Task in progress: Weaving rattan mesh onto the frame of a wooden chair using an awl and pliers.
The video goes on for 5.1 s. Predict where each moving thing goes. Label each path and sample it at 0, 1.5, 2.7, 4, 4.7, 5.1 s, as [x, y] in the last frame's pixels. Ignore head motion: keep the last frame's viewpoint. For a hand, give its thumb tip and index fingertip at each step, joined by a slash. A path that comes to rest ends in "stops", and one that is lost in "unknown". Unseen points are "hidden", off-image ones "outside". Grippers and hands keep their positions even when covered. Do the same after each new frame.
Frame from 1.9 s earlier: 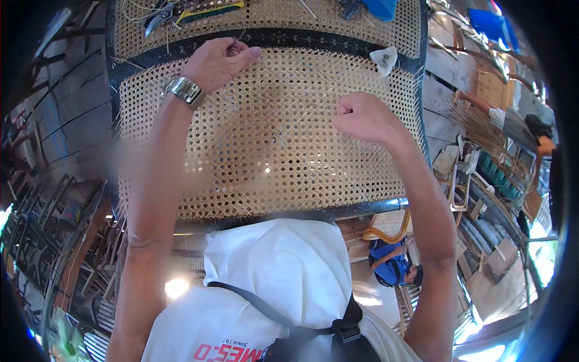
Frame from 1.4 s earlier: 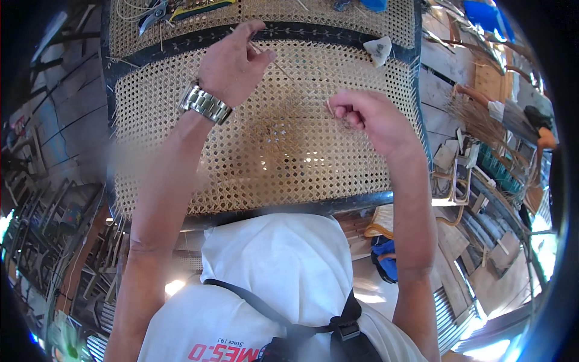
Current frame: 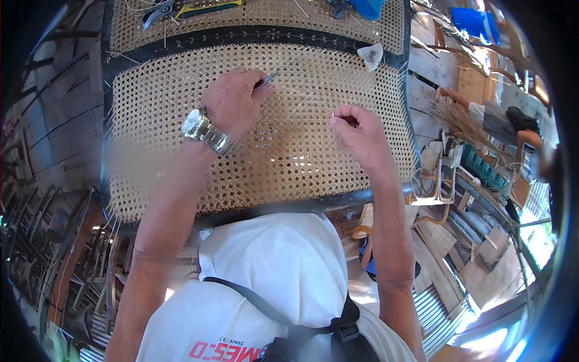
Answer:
blue cloth: [367, 8] [367, 8] [367, 8] [367, 8] [325, 116] [363, 33]
small metal weaving awl: [266, 81] [312, 83] [274, 106] [305, 83] hidden hidden
thin rattan strand: [303, 93] [331, 117] [310, 105] [284, 33] [331, 5] [297, 55]
left hand: [267, 86]/[259, 81] [303, 92]/[293, 84] [278, 118]/[269, 105] [308, 84]/[302, 83] [367, 48]/[358, 48] [331, 107]/[307, 78]
right hand: [336, 118]/[336, 120] [346, 125]/[351, 127] [342, 117]/[346, 119] [376, 45]/[387, 36] [324, 108]/[316, 95] [333, 40]/[332, 15]

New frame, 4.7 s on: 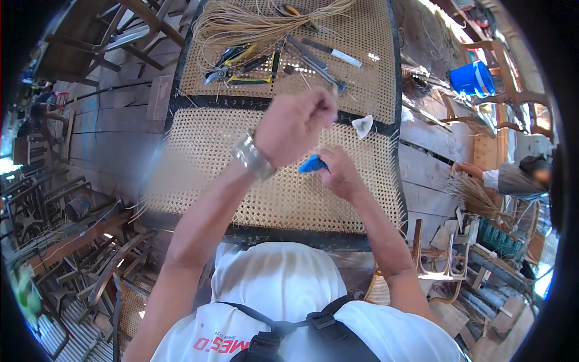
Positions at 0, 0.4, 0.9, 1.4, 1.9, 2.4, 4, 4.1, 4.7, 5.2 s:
blue cloth: [313, 165] [316, 95] [293, 120] [339, 130] [298, 100] stops
white cloth: [363, 126] [363, 126] [363, 126] [363, 126] [358, 122] [323, 151] [313, 157] [314, 155] [426, 66] [318, 164]
small metal weaving awl: hidden hidden hidden hidden hidden [346, 111] [287, 111] [293, 133] [291, 97] [297, 91]
thin rattan strand: [306, 83] [284, 114] [256, 155] [232, 194] [293, 156] [347, 126] [326, 102] [325, 101] [306, 105] [322, 123]
left hand: [328, 108]/[325, 109] [319, 159]/[306, 139] [268, 198]/[269, 191] [255, 190]/[257, 183] [267, 98]/[267, 97] [351, 128]/[349, 128] [313, 136]/[305, 130] [307, 156]/[296, 140] [307, 115]/[301, 119] [318, 107]/[316, 108]
right hand: [320, 164]/[313, 153] [311, 107]/[314, 90] [295, 128]/[304, 121] [344, 122]/[351, 123] [351, 127]/[360, 114] [336, 142]/[329, 144] [319, 149]/[317, 151] [320, 145]/[319, 149] [420, 93]/[417, 81] [316, 160]/[315, 158]

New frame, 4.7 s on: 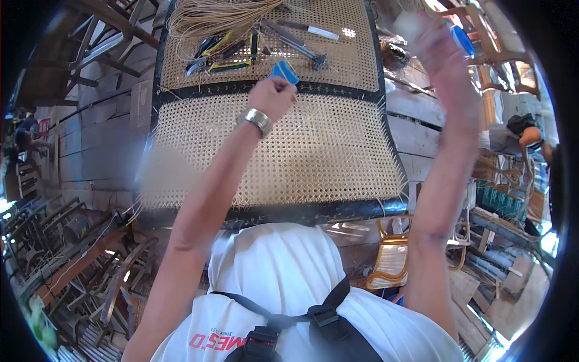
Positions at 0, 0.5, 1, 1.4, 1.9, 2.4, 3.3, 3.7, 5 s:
white cloth: [407, 24] [312, 137] [332, 107] [346, 88] [354, 86] stops
small metal weaving awl: [276, 74] [283, 61] [276, 84] [221, 56] [320, 140] [303, 135] hidden hidden hidden
thin rattan strand: [293, 77] [311, 94] [297, 117] [284, 101] [354, 147] [320, 143] [315, 140] [314, 142] [310, 135]
left hand: [295, 90]/[289, 95] [306, 74]/[304, 77] [292, 106]/[286, 110] [247, 56]/[244, 59] [311, 148]/[313, 142] [294, 133]/[294, 135] [298, 137]/[288, 141] [301, 135]/[291, 137] [293, 132]/[284, 135]
right hand: [405, 50]/[400, 40] [309, 134]/[308, 131] [313, 9]/[304, 6] [338, 87]/[348, 81] [397, 119]/[390, 119] [329, 143]/[334, 145] [326, 143]/[329, 144] [321, 145]/[323, 146] [320, 136]/[324, 140]

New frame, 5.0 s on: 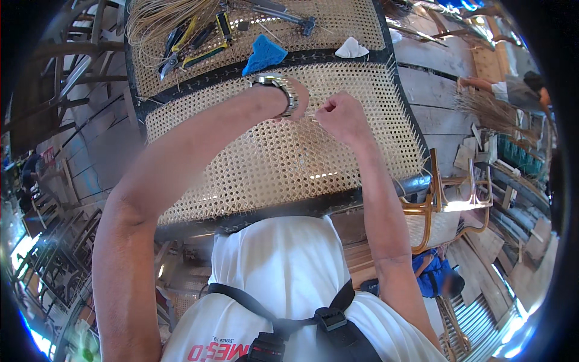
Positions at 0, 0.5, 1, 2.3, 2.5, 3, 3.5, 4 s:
small metal weaving awl: hidden [302, 116] [215, 50] [278, 95] [287, 102] hidden hidden hidden
thin rattan strand: [310, 114] [308, 114] [231, 78] [293, 87] [307, 112] [311, 115] [302, 108] [314, 118]
left hand: [290, 114]/[281, 119] [298, 109]/[285, 111] [224, 58]/[203, 55] [262, 78]/[243, 80] [280, 101]/[275, 101] [283, 109]/[282, 105] [285, 115]/[282, 111] [289, 110]/[286, 104]
right hand: [322, 114]/[327, 117] [311, 117]/[317, 116] [314, 128]/[323, 115] [321, 94]/[321, 94] [325, 110]/[331, 111] [326, 107]/[327, 109] [313, 110]/[312, 110] [317, 112]/[325, 114]

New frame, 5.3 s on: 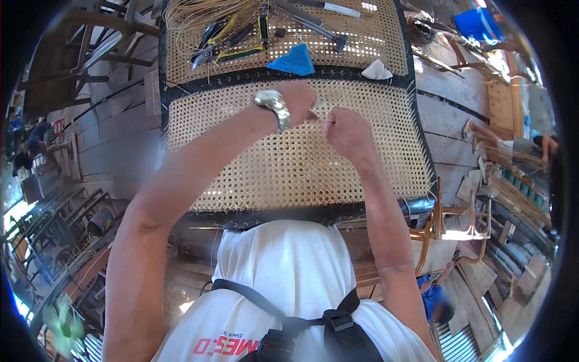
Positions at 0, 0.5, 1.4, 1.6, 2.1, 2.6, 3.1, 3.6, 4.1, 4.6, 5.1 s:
small metal weaving awl: [313, 115] [250, 58] [308, 116] hidden hidden hidden hidden [305, 113] hidden hidden hidden
thin rattan strand: [321, 122] [258, 81] [322, 115] [327, 118] [320, 118] [309, 105] [290, 75] [317, 114] [322, 119] [314, 115] [316, 117]
left hand: [315, 119]/[302, 108] [248, 67]/[237, 64] [296, 115]/[289, 115] [302, 113]/[299, 109] [308, 119]/[300, 114] [294, 96]/[276, 89] [266, 59]/[245, 61] [292, 110]/[289, 104] [301, 108]/[301, 104] [293, 114]/[291, 108] [293, 114]/[286, 107]
right hand: [330, 123]/[335, 124] [322, 113]/[327, 117] [334, 113]/[343, 118] [332, 113]/[341, 119] [326, 118]/[333, 123] [329, 122]/[329, 122] [308, 78]/[309, 86] [330, 111]/[335, 115] [331, 113]/[335, 116] [326, 115]/[327, 118] [325, 114]/[327, 115]

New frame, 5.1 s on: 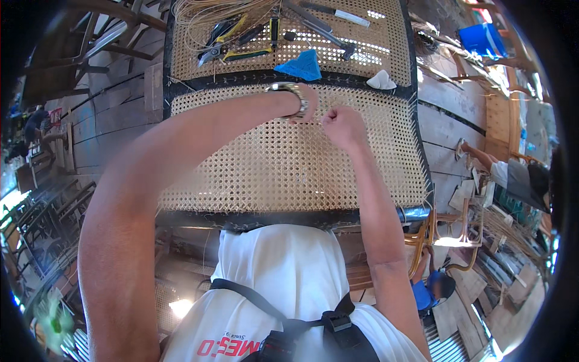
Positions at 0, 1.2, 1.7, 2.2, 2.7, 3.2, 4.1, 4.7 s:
small metal weaving awl: hidden [289, 95] [270, 47] [297, 99] hidden hidden [303, 99] [291, 78]
thin rattan strand: [319, 122] [312, 116] [287, 84] [310, 105] [316, 117] [312, 117] [318, 113] [304, 103]
left hand: [296, 118]/[290, 111] [307, 112]/[296, 114] [276, 59]/[261, 55] [297, 98]/[282, 100] [297, 105]/[292, 102] [297, 118]/[294, 113] [300, 111]/[296, 97] [286, 95]/[274, 87]
right hand: [329, 120]/[330, 121] [322, 122]/[323, 120] [317, 118]/[320, 116] [321, 108]/[324, 111] [326, 115]/[330, 118] [319, 115]/[323, 118] [330, 119]/[329, 116] [323, 117]/[324, 113]

